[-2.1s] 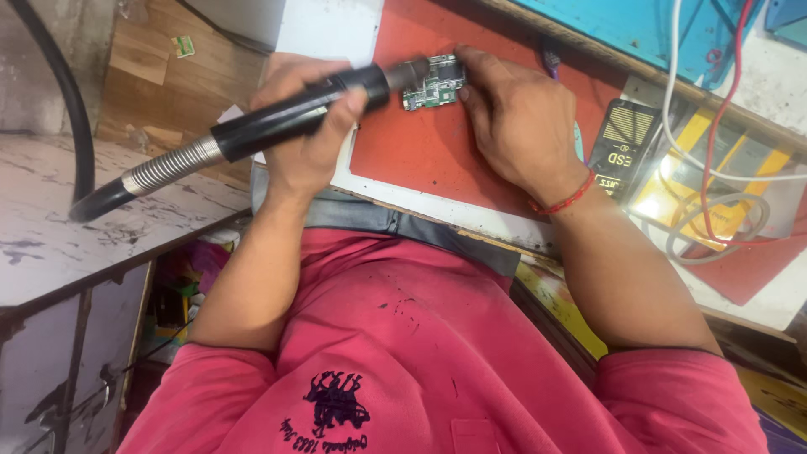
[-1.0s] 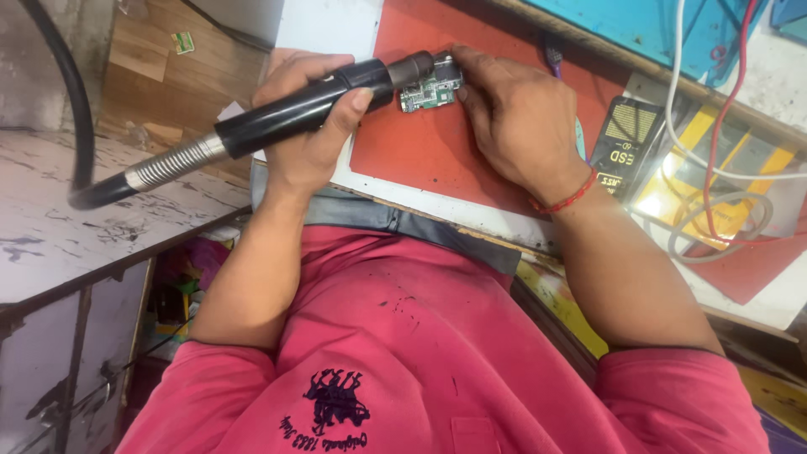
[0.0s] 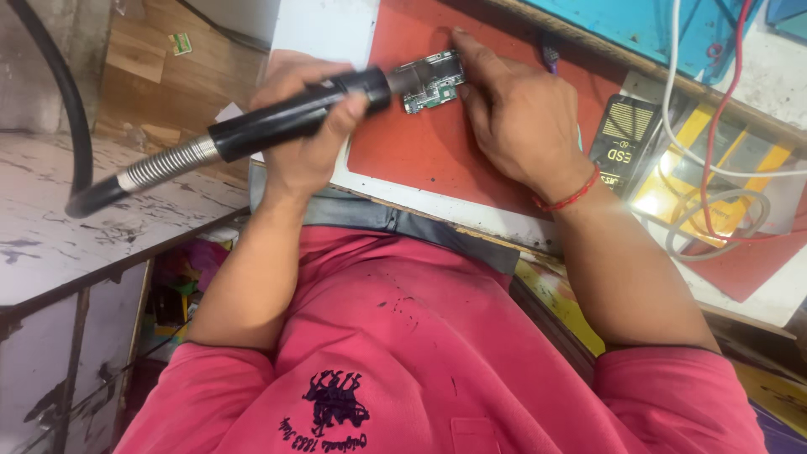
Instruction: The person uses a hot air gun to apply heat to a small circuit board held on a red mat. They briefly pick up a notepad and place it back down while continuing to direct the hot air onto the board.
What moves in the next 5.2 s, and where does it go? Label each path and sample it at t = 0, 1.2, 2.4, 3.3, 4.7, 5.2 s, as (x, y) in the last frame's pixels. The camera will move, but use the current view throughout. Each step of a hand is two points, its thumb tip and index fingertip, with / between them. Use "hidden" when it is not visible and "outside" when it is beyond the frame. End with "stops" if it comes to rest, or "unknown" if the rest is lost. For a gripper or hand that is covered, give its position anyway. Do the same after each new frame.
right hand: (467, 91)/(459, 36) (464, 87)/(466, 50) (463, 88)/(465, 46) (465, 87)/(465, 48) (459, 90)/(459, 53) (457, 93)/(457, 53)

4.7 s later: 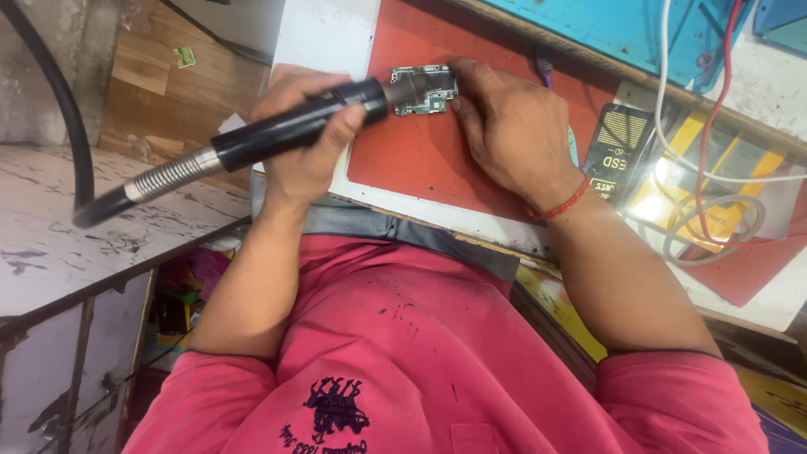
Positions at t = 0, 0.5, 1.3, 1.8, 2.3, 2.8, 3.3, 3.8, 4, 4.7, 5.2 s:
black hot air gun: (296, 126) (300, 128) (307, 136) (301, 136) (301, 138) (300, 135) (293, 133) (290, 125) (293, 134) (293, 139) (304, 146)
left hand: (361, 116)/(342, 86) (366, 123)/(350, 94) (376, 121)/(357, 105) (361, 119)/(346, 96) (364, 121)/(348, 101) (361, 119)/(343, 94) (351, 115)/(336, 92) (344, 104)/(331, 89) (352, 114)/(334, 91) (358, 124)/(347, 101) (365, 130)/(351, 106)
right hand: (456, 101)/(455, 66) (455, 104)/(453, 66) (456, 107)/(455, 64) (457, 107)/(455, 65) (454, 107)/(455, 64) (454, 107)/(453, 63) (453, 108)/(452, 64) (455, 106)/(454, 65) (457, 101)/(453, 66) (465, 104)/(460, 48) (463, 103)/(463, 64)

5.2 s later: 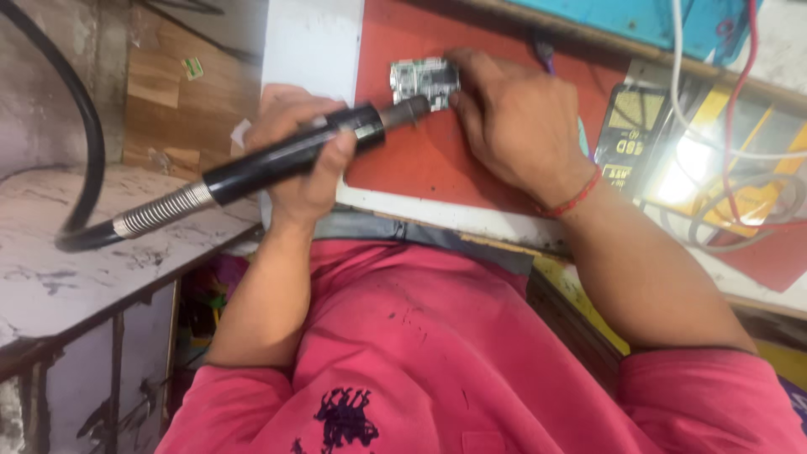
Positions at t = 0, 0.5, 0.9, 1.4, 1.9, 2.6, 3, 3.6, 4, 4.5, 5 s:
black hot air gun: (293, 155) (291, 153) (290, 148) (287, 146) (293, 151) (295, 147) (286, 143) stops
left hand: (352, 134)/(338, 110) (351, 134)/(332, 103) (351, 134)/(335, 108) (351, 133)/(337, 102) (360, 139)/(344, 106) (365, 142)/(344, 108) (342, 124)/(328, 96) (339, 120)/(323, 94) (360, 136)/(341, 99) (348, 124)/(329, 98) (354, 128)/(335, 99)

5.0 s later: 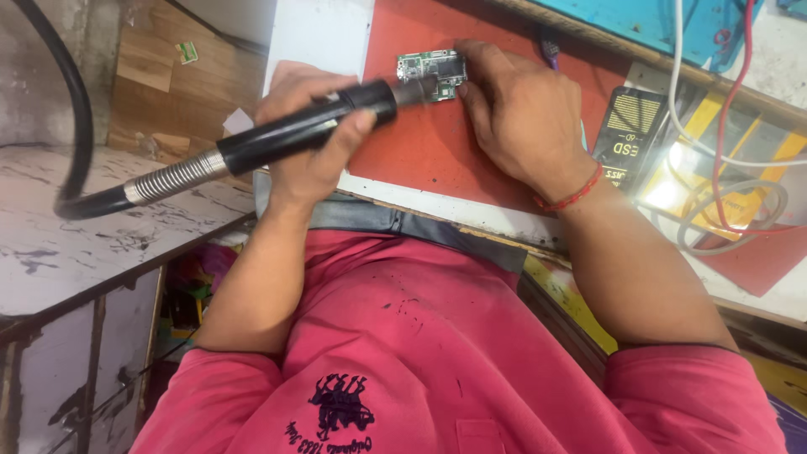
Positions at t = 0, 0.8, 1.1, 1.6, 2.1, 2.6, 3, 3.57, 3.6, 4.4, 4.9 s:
black hot air gun: (304, 129) (296, 114) (304, 127) (306, 125) (305, 129) (303, 127) (297, 121) (305, 138) (302, 135) (306, 135) (301, 129)
left hand: (373, 116)/(354, 86) (362, 99)/(343, 72) (375, 122)/(359, 93) (381, 120)/(359, 85) (374, 120)/(357, 89) (370, 110)/(347, 81) (353, 105)/(339, 79) (364, 121)/(346, 92) (367, 124)/(349, 96) (373, 127)/(359, 101) (366, 115)/(351, 92)

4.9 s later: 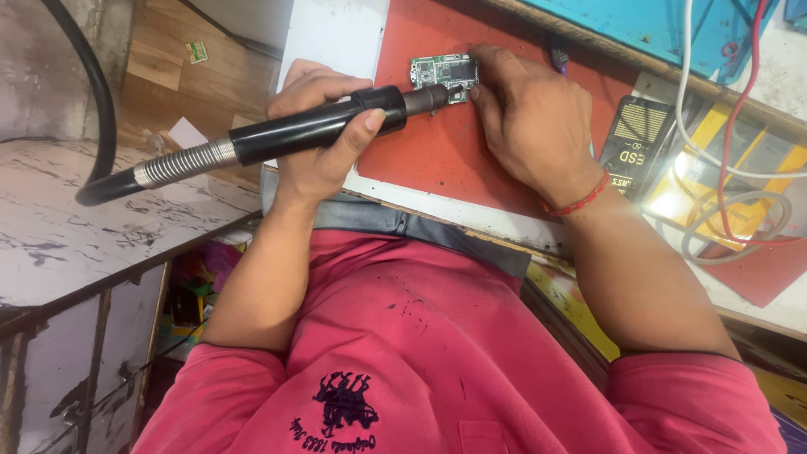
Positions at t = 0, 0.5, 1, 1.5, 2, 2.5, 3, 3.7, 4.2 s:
black hot air gun: (317, 127) (316, 132) (316, 139) (319, 120) (332, 115) (334, 118) (336, 118) (326, 115) (328, 117)
left hand: (382, 115)/(366, 92) (386, 124)/(372, 99) (385, 128)/(369, 102) (381, 106)/(363, 83) (398, 105)/(383, 79) (398, 111)/(381, 82) (398, 105)/(377, 78) (383, 97)/(357, 67) (388, 97)/(366, 71)

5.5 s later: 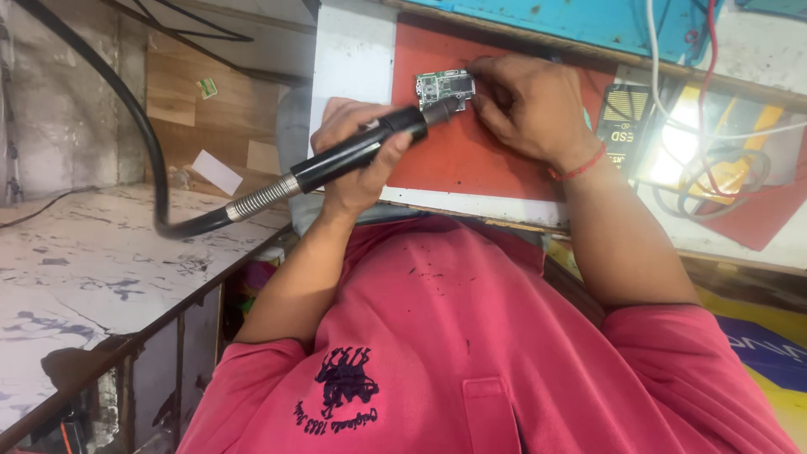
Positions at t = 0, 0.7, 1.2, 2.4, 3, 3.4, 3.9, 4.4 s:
left hand: (409, 136)/(394, 113) (419, 148)/(400, 116) (412, 135)/(395, 111) (417, 139)/(397, 112) (410, 130)/(389, 106) (401, 121)/(380, 100) (398, 120)/(379, 100) (405, 127)/(384, 106)

